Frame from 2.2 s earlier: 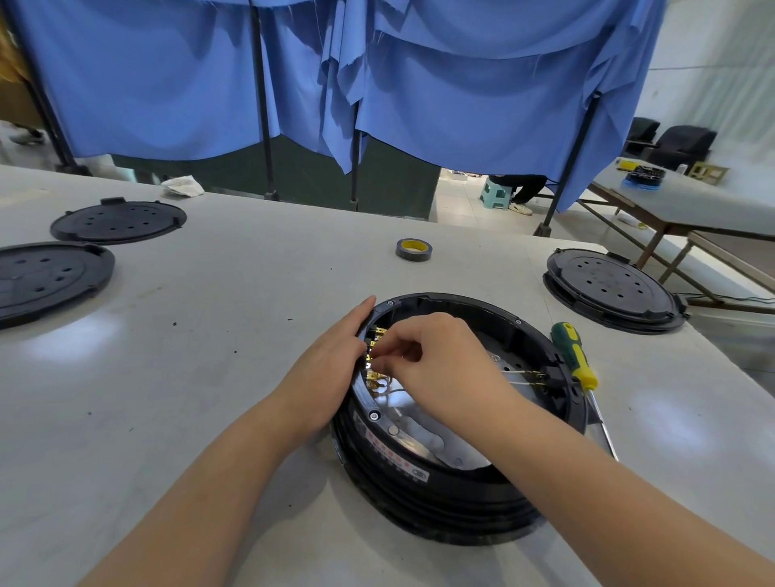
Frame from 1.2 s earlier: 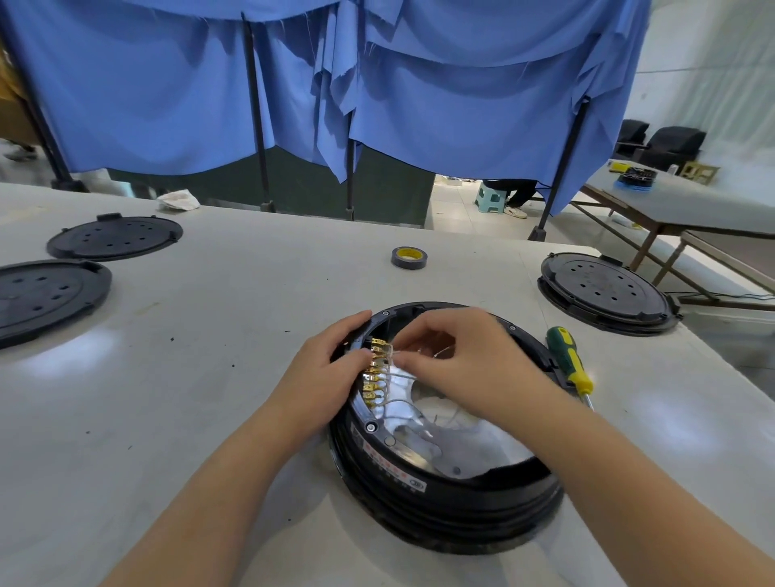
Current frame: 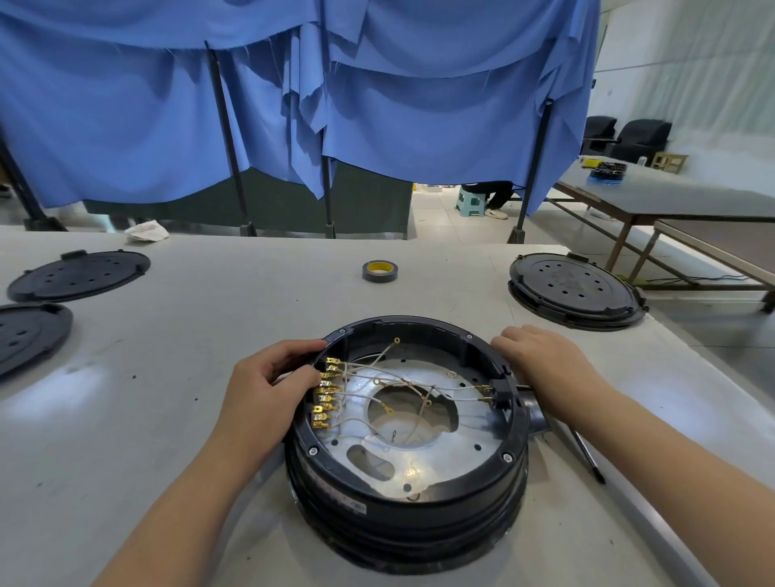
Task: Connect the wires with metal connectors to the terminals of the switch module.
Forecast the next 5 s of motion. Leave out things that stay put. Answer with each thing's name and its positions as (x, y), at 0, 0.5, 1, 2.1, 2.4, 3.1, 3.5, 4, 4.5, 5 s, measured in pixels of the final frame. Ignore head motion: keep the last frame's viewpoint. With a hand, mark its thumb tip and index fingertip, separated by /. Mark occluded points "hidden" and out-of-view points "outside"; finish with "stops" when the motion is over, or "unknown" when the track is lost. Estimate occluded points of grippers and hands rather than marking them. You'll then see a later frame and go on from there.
white wire with brass spade connectors: hidden (499, 313) (451, 306) (371, 350) (365, 353) (448, 381) (448, 384) (450, 386) (471, 388) (475, 389)
left hand: (313, 375)/(331, 346) (312, 376)/(331, 346) (318, 361)/(330, 349) (344, 351)/(347, 331) (352, 350)/(364, 336) (469, 382)/(479, 383) (480, 378)/(481, 388) stops
right hand: (510, 358)/(488, 350) (523, 293)/(516, 293) (467, 286)/(461, 286) (395, 353)/(390, 362) (439, 346)/(434, 348) (496, 337)/(483, 338) (495, 342)/(480, 342) stops

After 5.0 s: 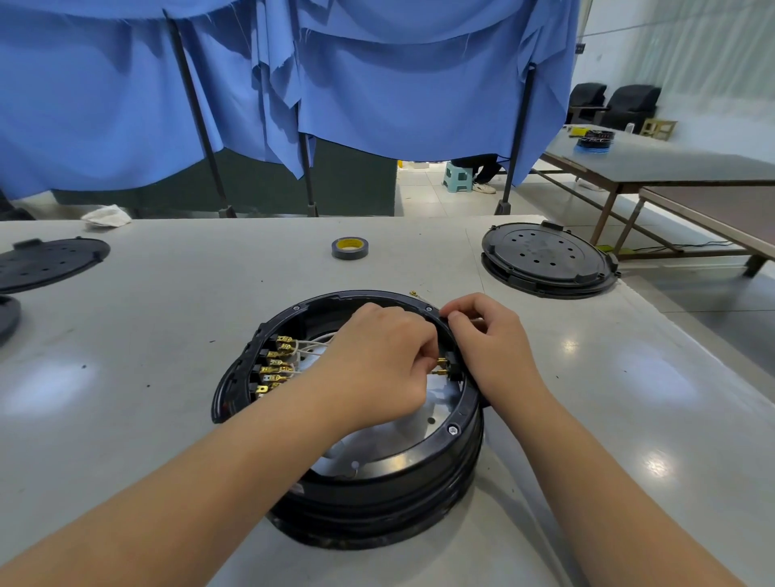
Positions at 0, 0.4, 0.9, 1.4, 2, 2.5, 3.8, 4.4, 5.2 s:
white wire with brass spade connectors: (436, 362) (438, 361) (440, 360) (386, 357) (375, 356) (375, 356) hidden hidden hidden
white wire with brass ring terminal: (421, 299) (421, 299) (421, 299) (421, 299) (421, 299) (434, 302) (338, 314) (329, 341) (335, 346)
left hand: (432, 354)/(435, 357) (432, 351)/(438, 358) (436, 348)/(438, 356) (384, 314)/(387, 314) (287, 324)/(300, 307) (287, 323)/(298, 308) (278, 317)/(289, 302) (278, 295)/(280, 331) (288, 308)/(289, 338)
right hand: (454, 316)/(439, 315) (453, 317)/(439, 314) (453, 318)/(439, 314) (452, 315)/(438, 314) (452, 298)/(444, 300) (435, 306)/(445, 312) (316, 314)/(315, 328) (318, 349)/(322, 358) (327, 364)/(335, 365)

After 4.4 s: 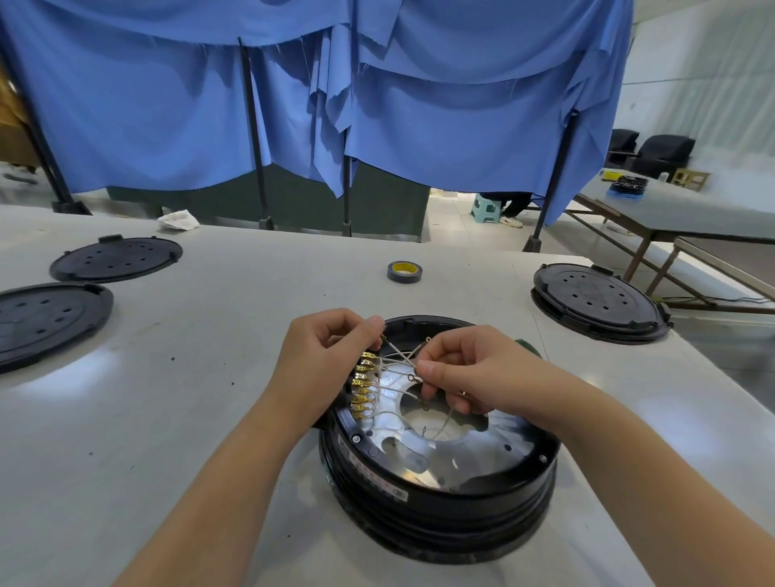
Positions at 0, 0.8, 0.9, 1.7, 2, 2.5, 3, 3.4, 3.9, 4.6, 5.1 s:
white wire with brass ring terminal: (408, 361) (412, 366) (409, 363) (417, 371) (395, 395) (398, 383) (400, 346) (395, 361) (439, 379) (426, 387) (427, 390)
left hand: (381, 315)/(382, 348) (385, 327)/(384, 355) (386, 326)/(387, 353) (355, 313)/(375, 329) (360, 343)/(370, 327) (361, 335)/(367, 325) (386, 333)/(394, 352) (382, 352)/(385, 367) (357, 335)/(373, 340) (353, 332)/(363, 360) (350, 333)/(361, 356)
right hand: (411, 368)/(415, 377) (421, 383)/(427, 385) (411, 378)/(417, 375) (390, 376)/(380, 371) (376, 394)/(366, 400) (381, 376)/(366, 382) (403, 342)/(393, 335) (378, 363)/(373, 355) (369, 383)/(364, 383) (360, 400)/(356, 405) (358, 399)/(352, 405)

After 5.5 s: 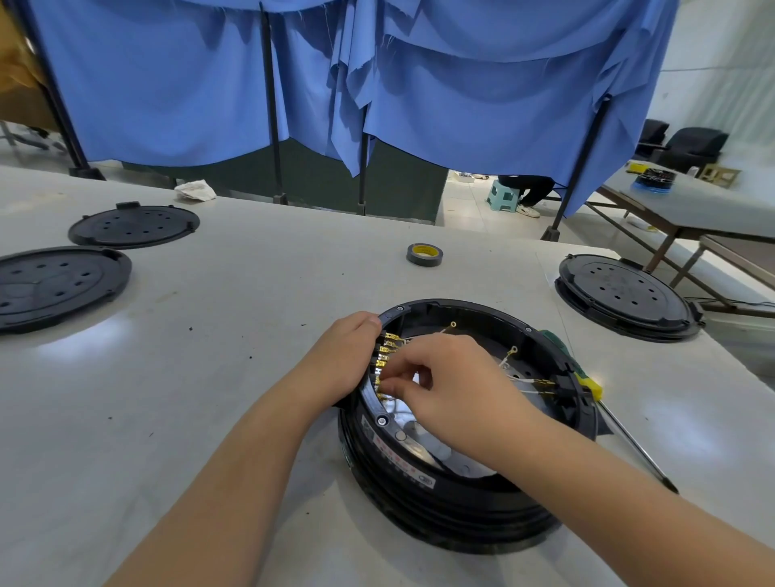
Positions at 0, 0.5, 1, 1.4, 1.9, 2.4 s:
left hand: (372, 315)/(384, 338) (372, 315)/(382, 335) (372, 317)/(385, 334) (372, 319)/(384, 339) (373, 318)/(383, 339) (365, 301)/(378, 338)
right hand: (378, 380)/(374, 385) (377, 379)/(370, 385) (378, 379)/(373, 384) (382, 378)/(375, 383) (379, 375)/(374, 383) (370, 373)/(376, 363)

